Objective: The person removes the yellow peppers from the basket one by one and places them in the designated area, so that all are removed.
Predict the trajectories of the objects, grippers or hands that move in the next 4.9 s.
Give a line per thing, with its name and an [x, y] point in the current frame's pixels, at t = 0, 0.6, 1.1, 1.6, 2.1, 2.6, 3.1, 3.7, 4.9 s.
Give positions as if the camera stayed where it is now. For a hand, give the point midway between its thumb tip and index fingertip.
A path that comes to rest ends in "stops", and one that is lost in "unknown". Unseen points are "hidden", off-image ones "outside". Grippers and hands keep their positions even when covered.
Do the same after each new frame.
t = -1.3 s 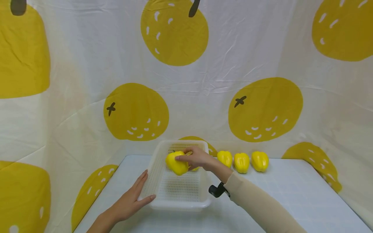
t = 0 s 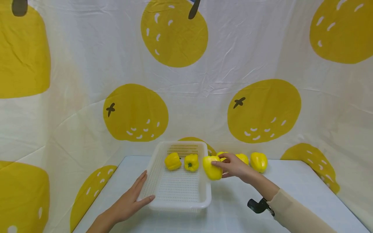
yellow bell pepper: [213, 168] [224, 181] [225, 187] stops
right hand: [214, 163] [225, 177] [227, 183] [228, 184] [234, 177] [220, 161] [199, 157] [191, 161] [187, 164]

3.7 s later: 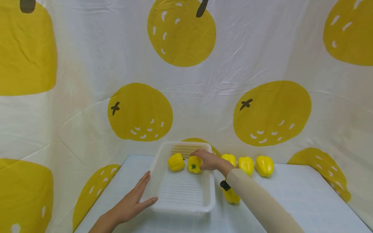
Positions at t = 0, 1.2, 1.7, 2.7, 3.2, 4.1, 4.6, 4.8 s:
yellow bell pepper: [195, 164] [192, 166] [191, 157] [204, 155] [220, 160] [250, 174] [254, 190] [255, 192]
right hand: [195, 163] [190, 165] [192, 154] [207, 153] [222, 158] [255, 172] [258, 187] [258, 190]

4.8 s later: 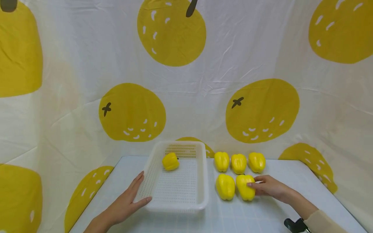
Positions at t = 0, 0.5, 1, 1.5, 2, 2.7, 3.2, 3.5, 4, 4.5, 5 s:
right hand: [250, 186] [251, 187] [256, 183] [255, 172] [235, 171] [200, 170] [178, 164] [172, 163] [170, 163] [168, 159] [165, 160]

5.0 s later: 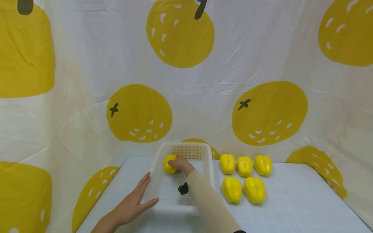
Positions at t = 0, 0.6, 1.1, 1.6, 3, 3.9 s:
yellow bell pepper: [170, 164] [171, 157] [179, 157] [191, 165] [243, 167] [269, 171]
right hand: [171, 161] [169, 155] [177, 154] [190, 161] [243, 164] [271, 169]

